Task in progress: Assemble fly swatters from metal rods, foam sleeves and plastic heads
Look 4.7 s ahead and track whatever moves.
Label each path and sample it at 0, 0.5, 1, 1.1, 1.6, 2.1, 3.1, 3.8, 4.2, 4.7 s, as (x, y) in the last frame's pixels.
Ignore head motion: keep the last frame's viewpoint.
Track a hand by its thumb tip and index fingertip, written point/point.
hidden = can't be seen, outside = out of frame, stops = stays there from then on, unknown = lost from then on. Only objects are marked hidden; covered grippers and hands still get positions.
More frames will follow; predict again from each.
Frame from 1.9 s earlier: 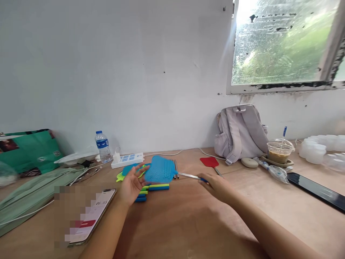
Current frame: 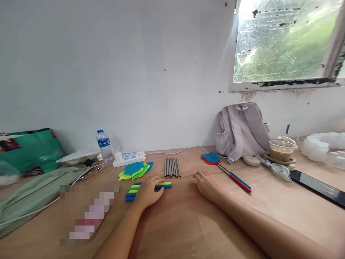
blue foam sleeve: (163, 186) (162, 188) (163, 190) (164, 190) (181, 186) (179, 185) (174, 188) (180, 191) (180, 194) (178, 201)
metal rod: (179, 168) (179, 168) (179, 168) (181, 168) (190, 169) (203, 172) (201, 172) (204, 181) (204, 188) (204, 193)
left hand: (162, 188)/(166, 183) (161, 189)/(165, 187) (164, 191)/(169, 189) (166, 193)/(170, 191) (179, 182)/(179, 179) (177, 177)/(176, 170) (178, 188)/(183, 184) (184, 190)/(186, 190) (182, 194)/(183, 189) (169, 179)/(172, 177)
right hand: (200, 182)/(194, 180) (183, 179)/(180, 176) (183, 175)/(182, 174) (183, 175)/(184, 173) unknown

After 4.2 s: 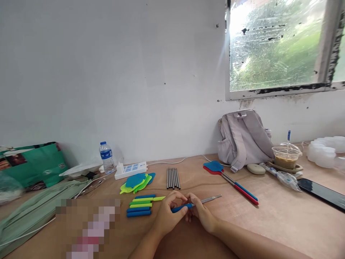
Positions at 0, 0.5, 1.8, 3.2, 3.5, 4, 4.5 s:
blue foam sleeve: (182, 207) (181, 216) (205, 226) (222, 197) (225, 195) (229, 191) (231, 189)
metal rod: (208, 200) (207, 206) (196, 188) (197, 201) (199, 198) (197, 201) (198, 204)
blue plastic swatter head: (135, 179) (135, 179) (136, 180) (181, 234) (181, 235) (177, 235) (177, 237)
left hand: (185, 207)/(186, 202) (171, 191)/(175, 189) (141, 182)/(143, 176) (187, 210)/(185, 203) (186, 212)/(185, 203) (184, 212)/(183, 205) (186, 214)/(186, 209)
right hand: (190, 194)/(184, 205) (190, 202)/(186, 211) (189, 192)/(194, 195) (203, 204)/(196, 201) (207, 202)/(200, 199) (207, 201)/(200, 200) (208, 202)/(201, 202)

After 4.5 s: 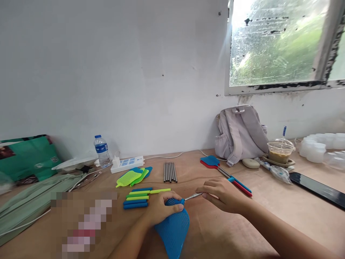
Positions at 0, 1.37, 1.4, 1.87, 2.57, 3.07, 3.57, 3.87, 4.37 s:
blue foam sleeve: (227, 181) (223, 190) (222, 190) (223, 194) (197, 190) (237, 175) (245, 184) stops
metal rod: (195, 196) (191, 203) (191, 203) (192, 203) (179, 188) (225, 169) stops
blue plastic swatter head: (174, 227) (163, 210) (163, 210) (161, 207) (152, 181) (209, 161) (212, 160) stops
left hand: (182, 206)/(183, 200) (183, 207)/(180, 209) (183, 207)/(180, 209) (185, 207)/(181, 208) (160, 187)/(163, 179) (149, 186)/(153, 180) (160, 190)/(163, 187) (160, 193)/(164, 189) (161, 192)/(164, 190)
right hand: (204, 194)/(198, 194) (196, 204)/(190, 202) (196, 204)/(190, 202) (193, 205)/(190, 204) (199, 192)/(194, 190) (233, 168)/(232, 165) (211, 176)/(207, 175) (180, 188)/(180, 183) (178, 178)/(182, 178)

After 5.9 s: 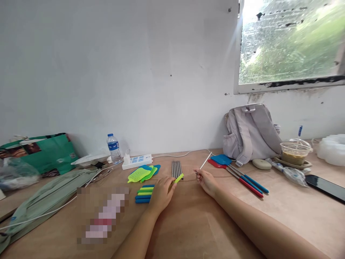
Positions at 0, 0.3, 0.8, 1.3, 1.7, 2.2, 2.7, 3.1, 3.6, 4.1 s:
lime green foam sleeve: (177, 181) (188, 187) (190, 190) (193, 192) (199, 199) (200, 197) (214, 207) (219, 208) (220, 211) (221, 215)
metal rod: (204, 164) (220, 185) (222, 188) (222, 189) (224, 195) (223, 192) (209, 182) (202, 184) (200, 184) (197, 186)
lime green plastic swatter head: (139, 174) (139, 174) (139, 174) (139, 174) (139, 174) (139, 174) (139, 174) (141, 173) (140, 172) (153, 165)
left hand: (176, 184)/(177, 182) (183, 191)/(188, 185) (185, 194)/(190, 189) (189, 198)/(192, 193) (199, 204)/(201, 206) (198, 201)/(198, 199) (138, 181)/(142, 183) (136, 186)/(141, 184) (135, 183)/(140, 178) (148, 171)/(148, 163)
right hand: (197, 170)/(197, 172) (201, 190)/(202, 185) (204, 184)/(208, 188) (206, 187)/(203, 187) (201, 188)/(194, 193) (202, 184)/(192, 192) (200, 185)/(206, 193) (201, 183)/(202, 191) (200, 181)/(201, 193) (199, 189)/(198, 196)

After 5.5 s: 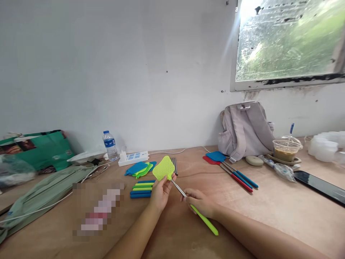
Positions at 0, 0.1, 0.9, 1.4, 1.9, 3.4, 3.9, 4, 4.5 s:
lime green foam sleeve: (205, 219) (205, 219) (204, 221) (206, 223) (204, 220) (198, 188) (236, 165) (240, 166) (243, 173)
metal rod: (181, 191) (181, 189) (182, 191) (183, 191) (180, 193) (184, 171) (221, 154) (227, 159) (228, 165)
lime green plastic swatter head: (164, 169) (164, 169) (163, 167) (166, 168) (160, 170) (166, 151) (205, 143) (213, 151) (213, 156)
left hand: (167, 176)/(166, 169) (167, 176)/(167, 170) (170, 175)/(168, 170) (174, 177)/(172, 175) (170, 175)/(167, 173) (161, 168)/(157, 164) (136, 171)/(136, 171) (136, 172)/(135, 171) (134, 176)/(134, 175)
right hand: (185, 199)/(183, 202) (185, 198)/(183, 201) (184, 199)/(182, 201) (182, 196)/(183, 201) (180, 199)/(181, 202) (195, 185)/(194, 190) (231, 168)/(235, 169) (237, 169)/(241, 171) (238, 172)/(241, 176)

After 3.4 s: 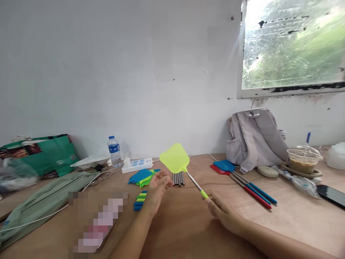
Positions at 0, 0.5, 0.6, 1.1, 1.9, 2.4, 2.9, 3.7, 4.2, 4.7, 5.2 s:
lime green foam sleeve: (210, 202) (250, 176) (254, 178) (257, 186) (260, 186) (266, 191) stops
metal rod: (194, 181) (232, 164) (239, 170) (239, 175) (242, 176) stops
lime green plastic swatter head: (175, 158) (214, 151) (222, 159) (222, 165) (225, 166) stops
blue foam sleeve: (139, 208) (139, 208) (139, 208) (139, 208) (139, 208) (139, 208) (149, 209) (184, 204) (184, 201) (190, 204) (195, 209)
metal rod: (183, 178) (183, 178) (183, 178) (183, 178) (183, 178) (183, 178) (183, 178) (189, 174) (203, 169) (228, 202) (225, 201)
left hand: (169, 177)/(164, 173) (141, 180)/(140, 179) (140, 180)/(140, 180) (138, 184)/(138, 184) (145, 185)/(148, 186) (145, 204)/(149, 202) (147, 210)/(152, 208) (181, 194)/(182, 192) (186, 193)/(187, 192) (193, 206)/(195, 199) (201, 214)/(203, 206)
right hand: (206, 199)/(205, 204) (245, 179)/(248, 181) (250, 181)/(255, 183) (252, 184)/(254, 189) (257, 183)/(259, 188) (218, 197)/(211, 187) (185, 186)/(183, 179) (193, 180)/(193, 178) (204, 177)/(204, 186) (208, 197)/(210, 199) (210, 200)/(204, 197)

